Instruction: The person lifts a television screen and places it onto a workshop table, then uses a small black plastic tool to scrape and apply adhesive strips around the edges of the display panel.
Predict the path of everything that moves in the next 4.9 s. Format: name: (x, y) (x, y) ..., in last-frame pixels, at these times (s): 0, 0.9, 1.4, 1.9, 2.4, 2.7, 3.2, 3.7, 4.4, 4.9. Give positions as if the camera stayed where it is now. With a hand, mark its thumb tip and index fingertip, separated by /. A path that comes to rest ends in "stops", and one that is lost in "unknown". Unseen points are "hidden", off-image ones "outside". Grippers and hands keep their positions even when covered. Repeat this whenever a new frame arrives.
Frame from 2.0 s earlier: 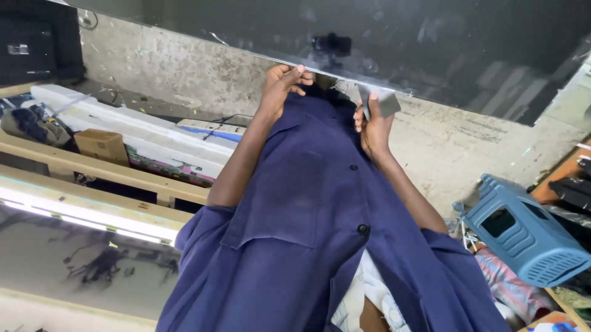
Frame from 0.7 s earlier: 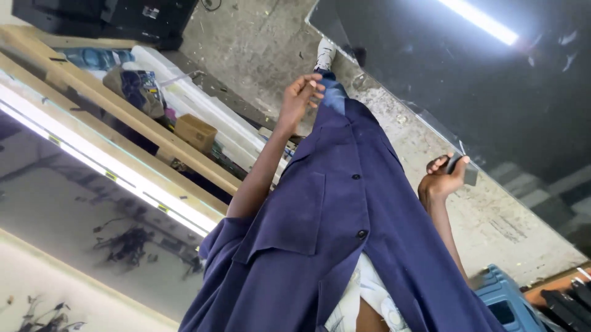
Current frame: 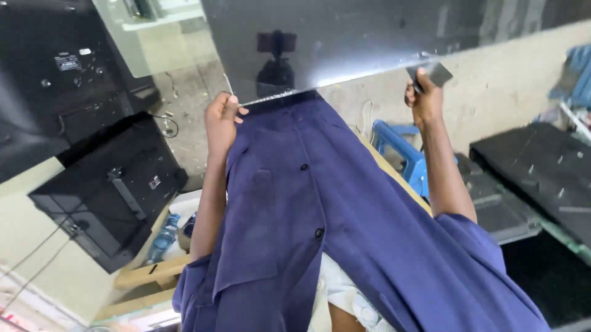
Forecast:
small black plastic card: (430, 75) (323, 99) (332, 89) (344, 85) stops
thin silver cutter blade: hidden hidden hidden hidden hidden hidden outside outside (495, 51) (254, 114)
left hand: (235, 98)/(242, 104) (236, 94)/(232, 107) (237, 94)/(237, 105) (216, 108)/(226, 107) (325, 138)/(324, 140) (349, 104)/(346, 104) (406, 121)/(395, 125) (375, 108)/(372, 102) (334, 119)/(332, 111) (267, 120)/(267, 114)
right hand: (425, 69)/(413, 81) (316, 92)/(310, 102) (327, 78)/(328, 87) (411, 69)/(406, 68) (522, 79)/(517, 76) outside outside outside (392, 107)/(385, 106) (264, 109)/(261, 112)

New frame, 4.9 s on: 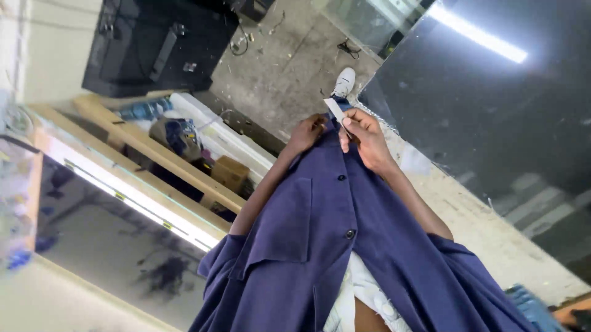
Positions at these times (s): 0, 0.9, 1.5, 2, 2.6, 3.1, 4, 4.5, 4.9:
large black television display panel: (503, 120) (503, 120) (503, 120) (503, 120) (503, 120) (503, 120) (503, 120) (503, 120) (433, 51)
thin silver cutter blade: (336, 112) (370, 122) (378, 126) (378, 126) (381, 125) (382, 124) (383, 126) (359, 113) (341, 105)
left hand: (322, 123)/(326, 119) (376, 64)/(362, 67) (372, 63)/(361, 61) (373, 66)/(359, 68) stops
right hand: (347, 116)/(341, 115) (367, 124)/(355, 129) (375, 127)/(367, 131) (373, 129)/(368, 129) (379, 127)/(371, 130) (376, 127)/(373, 128) (378, 129)/(373, 130) (367, 120)/(365, 118) (354, 109)/(351, 109)

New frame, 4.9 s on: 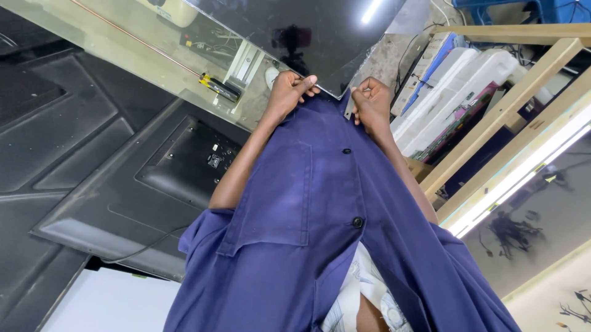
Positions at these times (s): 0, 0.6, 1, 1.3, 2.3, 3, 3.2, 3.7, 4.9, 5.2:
large black television display panel: (307, 32) (308, 43) (311, 42) (309, 37) outside outside outside outside outside outside
small black plastic card: (410, 18) (410, 18) (410, 18) (410, 18) (414, 3) (401, 30) (388, 45) (359, 85) (351, 89) (351, 89)
thin silver cutter blade: (351, 103) (341, 116) (338, 119) (339, 119) hidden hidden hidden hidden hidden hidden
left hand: (316, 79)/(316, 85) (315, 76)/(315, 84) (315, 74)/(313, 84) (314, 76)/(312, 85) (276, 61)/(281, 62) (311, 75)/(309, 86) (311, 75)/(310, 86) (311, 75)/(311, 85) (311, 75)/(308, 82) (309, 76)/(307, 82)
right hand: (355, 89)/(355, 93) (342, 105)/(345, 110) (337, 109)/(343, 116) (337, 110)/(344, 119) (409, 7)/(409, 20) (393, 33)/(391, 46) (381, 53)/(382, 62) (345, 94)/(344, 100) (337, 93)/(334, 98) (336, 93)/(332, 97)

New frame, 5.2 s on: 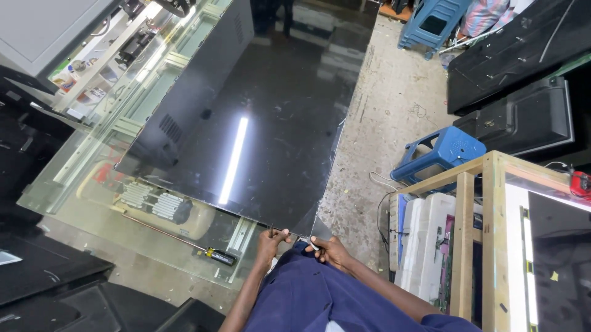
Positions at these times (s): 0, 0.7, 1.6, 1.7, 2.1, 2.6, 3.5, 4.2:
large black television display panel: (265, 106) (267, 102) (267, 98) (266, 98) (267, 97) (271, 88) (268, 177) (268, 177)
small black plastic card: (319, 231) (315, 237) (330, 231) (333, 229) (337, 226) (356, 218) (362, 213) (363, 212)
left hand: (288, 230)/(287, 235) (294, 228)/(294, 235) (279, 218)/(280, 225) (280, 217)/(281, 225) (274, 215)/(279, 220) (265, 212)/(271, 215) (273, 216)/(281, 218) (278, 221)/(284, 222)
right hand: (311, 239)/(310, 242) (305, 241)/(305, 245) (322, 231)/(319, 236) (324, 230)/(323, 235) (335, 224)/(334, 227) (350, 215)/(353, 220) (352, 213)/(351, 219) (379, 213)/(370, 221)

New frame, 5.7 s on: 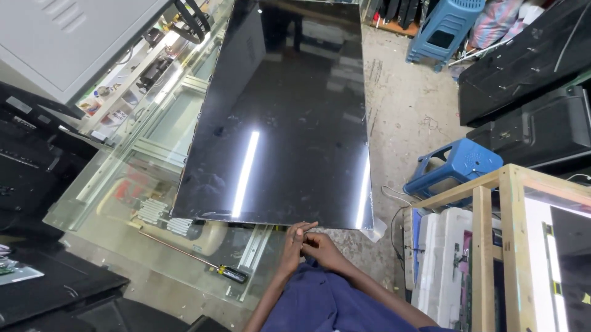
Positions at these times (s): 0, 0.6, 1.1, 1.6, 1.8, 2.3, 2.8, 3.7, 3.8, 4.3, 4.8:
thin silver cutter blade: hidden (339, 247) (329, 242) (324, 227) (322, 227) (320, 225) (318, 224) (304, 224) (305, 224) (305, 224) (297, 224)
left hand: (298, 231)/(316, 224) (299, 242)/(304, 240) (292, 233)/(297, 232) stops
right hand: (299, 243)/(299, 250) (337, 241)/(338, 247) (329, 246)/(326, 244) (325, 225)/(323, 223) (327, 229)/(325, 227) (329, 225)/(322, 227) (327, 226)/(321, 228) (316, 225)/(313, 226) (318, 225)/(314, 227) (313, 225)/(309, 226) (306, 224)/(303, 226)

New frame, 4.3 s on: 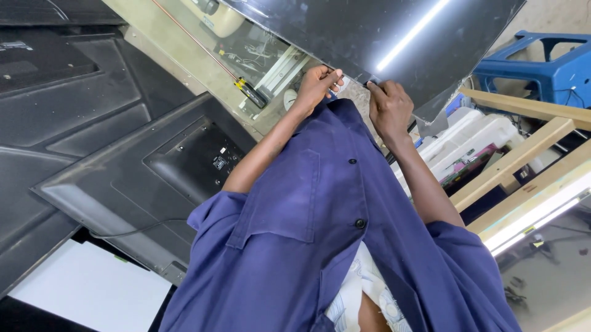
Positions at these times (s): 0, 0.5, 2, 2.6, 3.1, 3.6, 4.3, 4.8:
small black plastic card: (433, 125) (433, 125) (433, 125) (437, 116) (386, 113) (375, 100) (343, 78) (332, 72)
thin silver cutter blade: (364, 79) (355, 75) (360, 101) (328, 87) (313, 73) (305, 56) (294, 52) (267, 40)
left hand: (340, 71)/(341, 77) (341, 70)/(342, 77) (361, 100)/(361, 101) (339, 73)/(340, 70) (324, 68)/(324, 72) (321, 48)/(313, 55) (311, 46)/(305, 57) (280, 29)/(278, 38)
right hand: (373, 87)/(367, 85) (367, 82)/(361, 82) (359, 112)/(369, 101) (438, 117)/(432, 123) (378, 117)/(374, 129) (367, 105)/(375, 113) (336, 82)/(347, 90) (327, 75)/(337, 80)

